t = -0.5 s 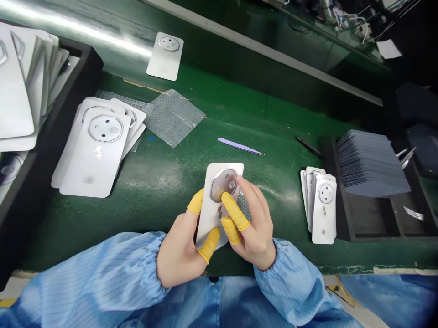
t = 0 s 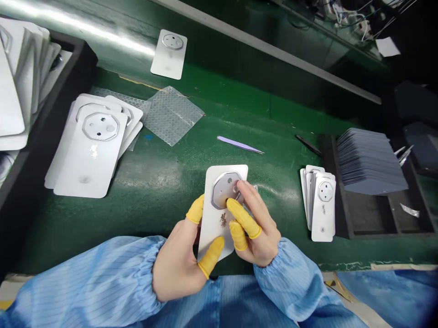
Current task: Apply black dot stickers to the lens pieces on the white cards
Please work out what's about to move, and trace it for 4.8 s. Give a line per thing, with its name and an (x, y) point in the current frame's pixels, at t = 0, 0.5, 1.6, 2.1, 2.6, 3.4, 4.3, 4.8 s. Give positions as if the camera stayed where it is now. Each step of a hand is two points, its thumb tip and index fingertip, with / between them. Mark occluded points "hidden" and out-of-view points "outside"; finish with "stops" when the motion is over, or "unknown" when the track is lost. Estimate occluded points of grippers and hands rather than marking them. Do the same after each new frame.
clear sheet of black dot stickers: (246, 202) (246, 202) (246, 202) (246, 202) (246, 202) (236, 205) (233, 214) (233, 215)
white card with lens piece and purple-gray back: (222, 212) hidden (224, 218) (214, 207) (174, 168) (207, 184) (209, 187) (199, 176)
right hand: (235, 223)/(230, 201) (226, 219)/(221, 196) (240, 209)/(233, 198) (234, 197)/(228, 186) (263, 207)/(263, 199) (242, 214)/(231, 207) (240, 219)/(227, 215) (247, 208)/(242, 207)

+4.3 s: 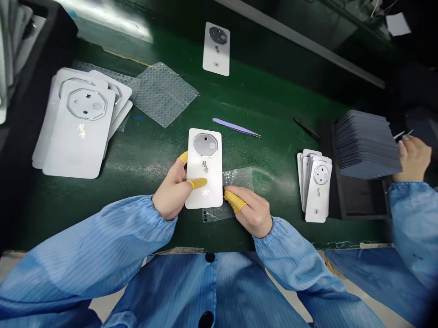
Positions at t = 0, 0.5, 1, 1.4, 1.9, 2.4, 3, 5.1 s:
clear sheet of black dot stickers: (229, 193) (229, 192) (269, 190) stops
white card with lens piece and purple-gray back: (205, 169) (194, 157) (144, 147) (198, 145) stops
left hand: (206, 187)/(203, 153) (201, 173)/(193, 143) (153, 165)/(132, 125) (203, 205)/(216, 192) (223, 216)/(232, 213) (228, 217)/(231, 209) (258, 177)/(262, 176) unknown
right hand: (236, 200)/(223, 196) (243, 190)/(238, 188) (240, 201)/(242, 182) (242, 200)/(240, 179) (229, 204)/(236, 184) (237, 223)/(223, 220) (265, 177)/(261, 171) (300, 190)/(295, 190)

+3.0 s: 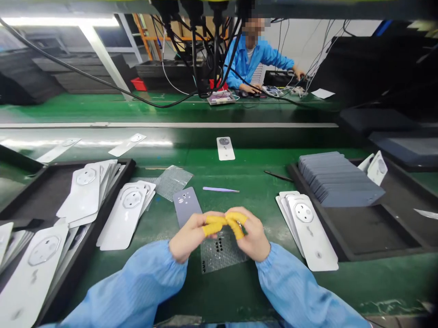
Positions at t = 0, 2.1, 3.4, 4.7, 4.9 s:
white card with lens piece: (225, 148) hidden (214, 243) (212, 244) (202, 243)
right hand: (232, 224)/(224, 220) (273, 231)/(269, 232) (220, 253)/(209, 238) (224, 246)/(214, 224) (230, 246)/(223, 224)

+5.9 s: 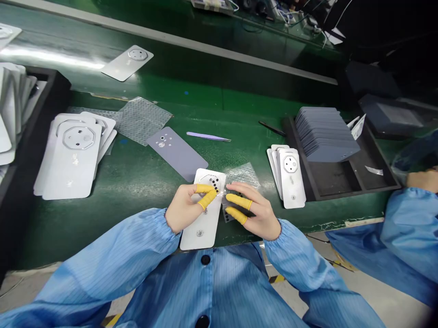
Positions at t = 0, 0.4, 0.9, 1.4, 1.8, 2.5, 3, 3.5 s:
clear sheet of black dot stickers: (237, 190) (232, 196) (229, 195) (240, 198) stops
white card with lens piece: (203, 210) (203, 210) (203, 210) (191, 204) (209, 213) (216, 214) (219, 220) (223, 220)
left hand: (219, 195)/(220, 195) (217, 197)/(221, 196) (213, 198)/(218, 196) (197, 187)/(184, 157) (214, 200)/(207, 176) (221, 225)/(221, 195) (224, 231)/(228, 205) (227, 218)/(225, 194)
right hand: (230, 209)/(226, 199) (221, 197)/(213, 190) (220, 192)/(215, 192) (236, 187)/(226, 181) (240, 185)/(235, 181) (226, 221)/(210, 203) (225, 222)/(211, 202) (234, 205)/(241, 178)

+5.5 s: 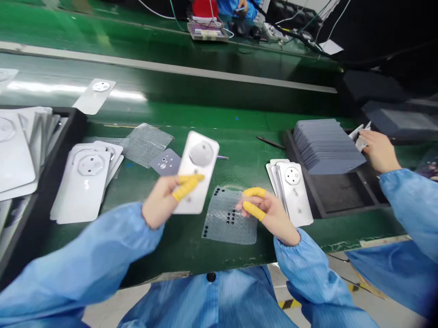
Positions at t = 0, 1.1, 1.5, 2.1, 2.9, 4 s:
white card with lens piece: (195, 173) (196, 198) (195, 208) (195, 209) (174, 188) (205, 226)
left hand: (199, 179)/(200, 176) (201, 210)/(205, 198) (201, 215)/(191, 187) (202, 224)/(193, 192) (181, 199)/(185, 180) (206, 220)/(214, 220)
right hand: (245, 205)/(245, 198) (220, 213)/(215, 214) (226, 206)/(225, 206) (209, 219)/(203, 210) (225, 204)/(225, 191) (220, 215)/(207, 212)

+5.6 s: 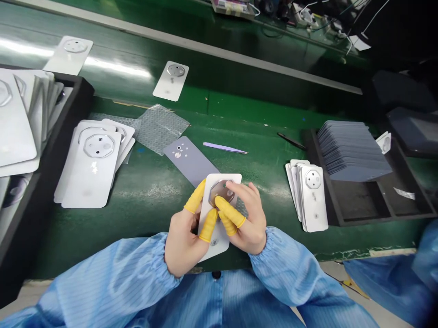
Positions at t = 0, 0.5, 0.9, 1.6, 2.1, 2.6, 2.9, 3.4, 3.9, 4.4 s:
clear sheet of black dot stickers: (242, 210) (242, 210) (242, 210) (242, 210) (242, 210) (256, 213) (266, 231) (253, 245) (248, 240) (250, 229)
white card with lens piece: (218, 216) (220, 215) (215, 218) (232, 218) (319, 201) stops
white card with lens piece: (171, 80) (171, 80) (171, 80) (171, 80) (198, 83) (216, 139) (228, 181) (230, 208) (230, 208) (217, 194)
left hand: (213, 217)/(214, 190) (216, 224)/(220, 211) (218, 223)/(220, 209) (223, 207)/(216, 186) (217, 83)/(195, 72) unknown
right hand: (227, 212)/(216, 203) (227, 214)/(217, 199) (221, 217)/(211, 194) (242, 200)/(250, 172) (311, 188)/(316, 170) (257, 209)/(257, 206) (268, 219)/(265, 207) (241, 215)/(230, 211) (237, 215)/(229, 212) (251, 198)/(249, 195)

